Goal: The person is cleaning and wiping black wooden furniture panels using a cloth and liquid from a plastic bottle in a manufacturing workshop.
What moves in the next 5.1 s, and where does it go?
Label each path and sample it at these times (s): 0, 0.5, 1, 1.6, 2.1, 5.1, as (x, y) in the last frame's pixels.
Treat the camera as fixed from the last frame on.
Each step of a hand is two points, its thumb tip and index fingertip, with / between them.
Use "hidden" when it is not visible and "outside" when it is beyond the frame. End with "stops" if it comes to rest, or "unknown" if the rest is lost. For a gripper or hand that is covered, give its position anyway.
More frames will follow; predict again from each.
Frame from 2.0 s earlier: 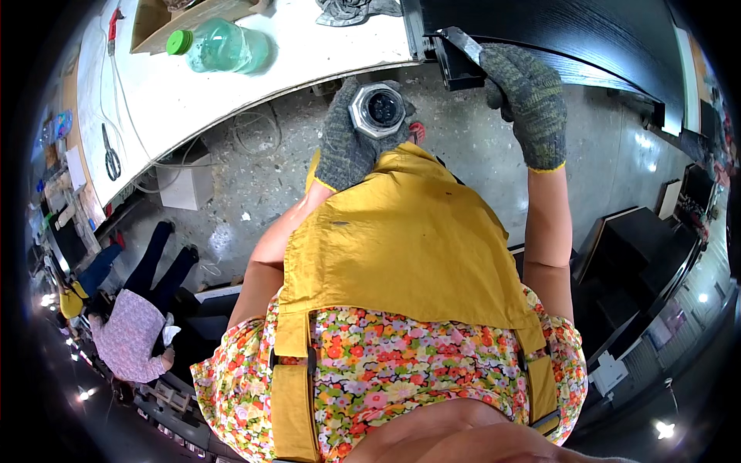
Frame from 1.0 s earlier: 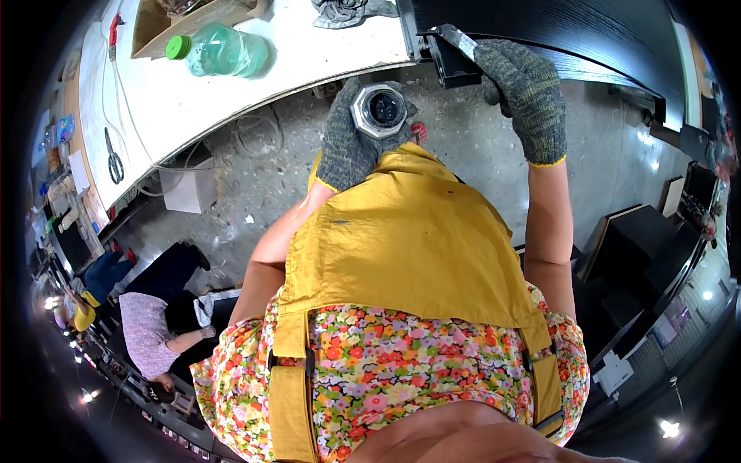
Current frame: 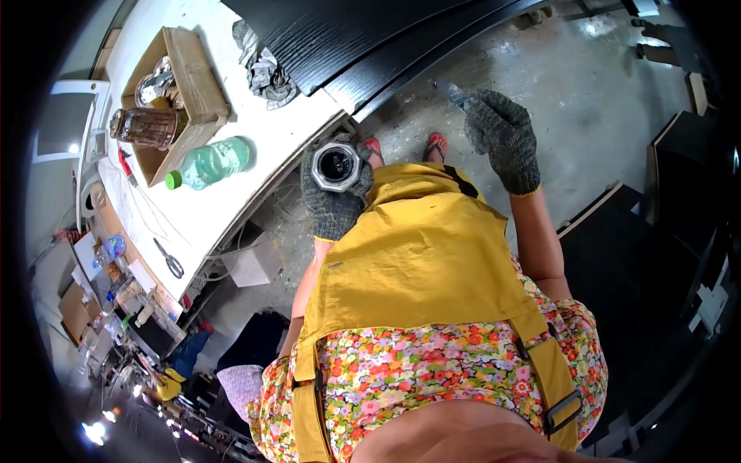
small octagonal glass jar: (336, 167) (325, 168) (328, 165) (332, 163) (339, 163) (259, 86)
thin metal blade: (452, 93) (425, 73) (422, 97) (410, 94) (396, 117) outside
left hand: (340, 157)/(344, 150) (345, 168)/(330, 150) (341, 157)/(336, 147) (360, 163)/(341, 146) (366, 164)/(341, 147) (252, 84)/(266, 68)
right hand: (469, 107)/(459, 98) (452, 90)/(440, 81) (441, 104)/(434, 101) (433, 101)/(426, 102) (418, 125)/(411, 122) outside

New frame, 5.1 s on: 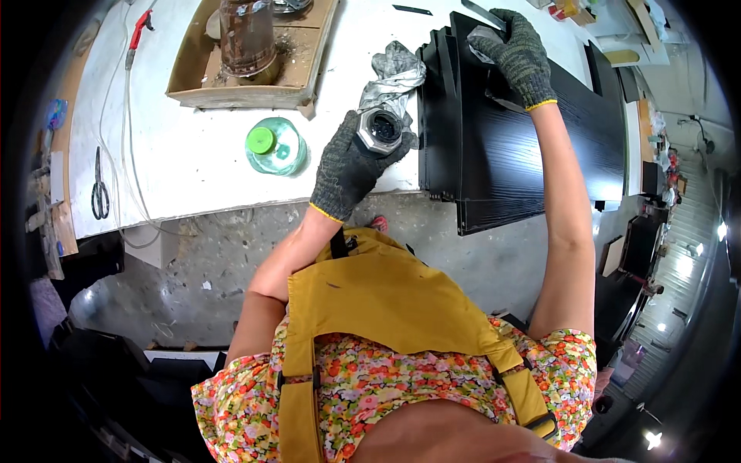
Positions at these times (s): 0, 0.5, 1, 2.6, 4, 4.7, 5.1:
small octagonal glass jar: (380, 131) (382, 127) (378, 149) (393, 122) outside outside outside
silver jar lid: (480, 42) (480, 42) hidden (411, 117) hidden outside outside
thin metal blade: (483, 14) (459, 37) (462, 36) hidden hidden hidden hidden
stained grey-white cloth: (394, 79) (394, 79) (394, 79) (394, 79) (394, 79) (379, 157) (525, 238)
left hand: (385, 129)/(392, 119) (387, 131)/(395, 119) (372, 141)/(385, 133) (397, 116)/(390, 89) (353, 222)/(360, 201) (337, 151)/(321, 113) (430, 234)/(455, 182)
right hand: (479, 32)/(494, 16) (475, 32)/(484, 28) (474, 35)/(479, 23) (410, 145)/(388, 79) outside (366, 148)/(359, 129) (498, 236)/(516, 198)

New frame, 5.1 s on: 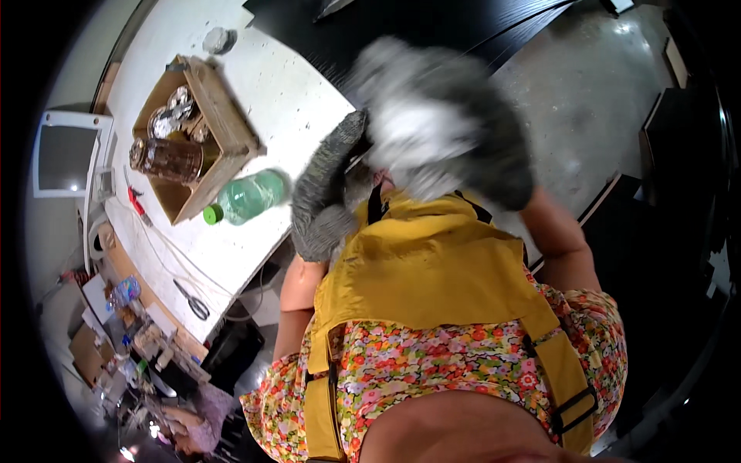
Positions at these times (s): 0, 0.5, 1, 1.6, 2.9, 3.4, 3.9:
stained grey-white cloth: (411, 122) (407, 78) (453, 84) (502, 94) (499, 113) (415, 205) (396, 218)
left hand: (318, 200)/(325, 128) (314, 70)/(293, 55) (322, 58)/(283, 49) (318, 53)/(286, 40) (293, 85)/(297, 62) (291, 85)/(295, 60) (300, 70)/(284, 54)
right hand: (429, 131)/(415, 75) (411, 97)/(394, 66) (473, 61)/(461, 33) (497, 73)/(490, 49) (472, 103)/(462, 80) (401, 206)/(385, 174) (398, 218)/(373, 199)

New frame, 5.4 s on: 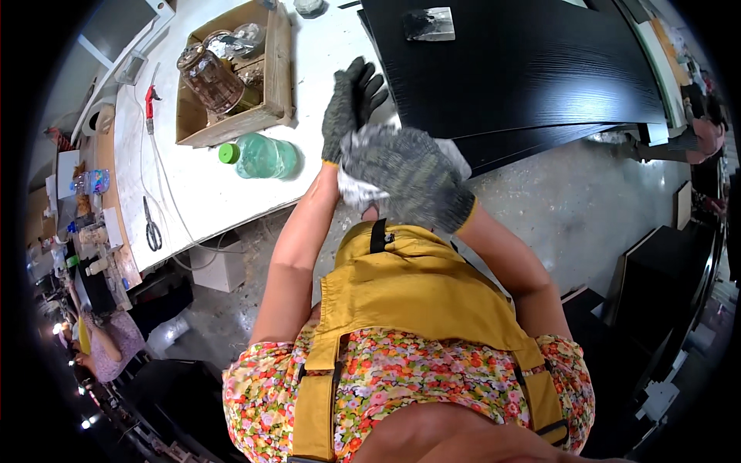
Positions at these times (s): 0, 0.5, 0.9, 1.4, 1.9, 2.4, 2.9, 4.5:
stained grey-white cloth: (376, 168) (525, 104) (600, 108) (550, 116) (362, 179) (311, 191) (312, 196) (351, 40)
small black-and-white sanding pad: (428, 24) (428, 24) (428, 24) (428, 24) (428, 24) (402, 31) (369, 114) hidden
left hand: (342, 73)/(366, 62) (372, 93)/(365, 51) (393, 129)/(394, 92) (487, 181)/(445, 98) (337, 168)/(331, 122) (300, 214)/(273, 200) (278, 215)/(259, 178) (364, 47)/(332, 22)
right hand: (378, 187)/(356, 149) (534, 96)/(542, 78) (578, 103)/(597, 94) (573, 108)/(569, 85) (425, 21)/outside (415, 49)/(408, 14) (398, 122)/(369, 107) outside

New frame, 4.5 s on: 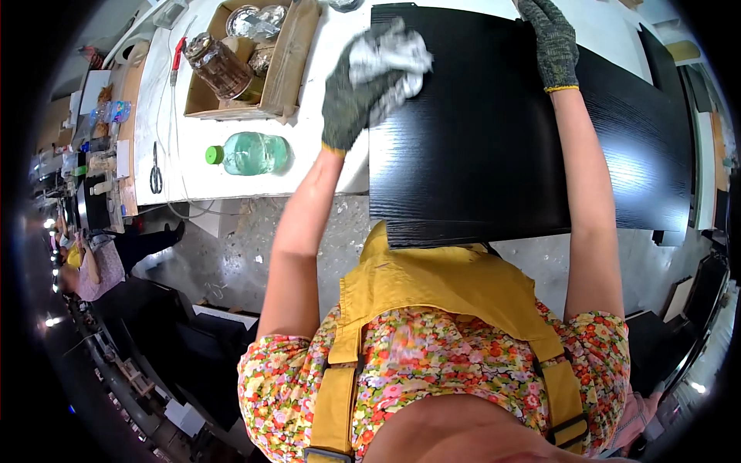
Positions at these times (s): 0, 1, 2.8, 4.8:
stained grey-white cloth: (390, 64) (415, 146) (600, 77) (367, 189)
large black wood-grain panel: (509, 139) (509, 139) (509, 139) (535, 125)
left hand: (401, 78)/(376, 35) (423, 155)/(432, 105) (609, 76)/(615, 72) (364, 198)/(352, 165)
right hand: outside (553, 37)/(556, 39) (645, 244)/(649, 229) (653, 160)/(656, 147)

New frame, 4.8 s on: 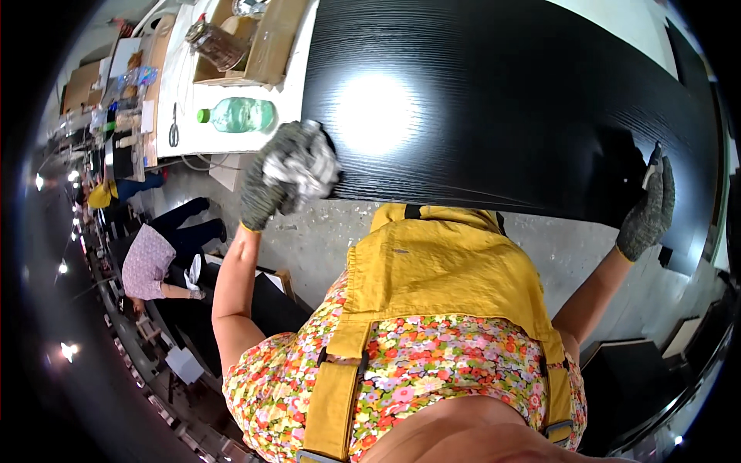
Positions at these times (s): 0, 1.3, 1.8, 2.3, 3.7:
stained grey-white cloth: (303, 162) (599, 17) (676, 160) (376, 136) outside
small black-and-white sanding pad: (648, 176) (645, 132) (661, 277) (700, 178) hidden
large black wood-grain panel: (498, 110) (662, 153) (662, 153) (554, 106) (594, 158)
left hand: (299, 171)/(293, 138) (615, 47)/(621, 18) (662, 241)/(681, 243) (401, 160)/(422, 115) outside
right hand: (657, 175)/(663, 160) (624, 159)/(650, 148) (662, 287)/(677, 251) (708, 180)/(714, 176) (632, 327)/(638, 321)

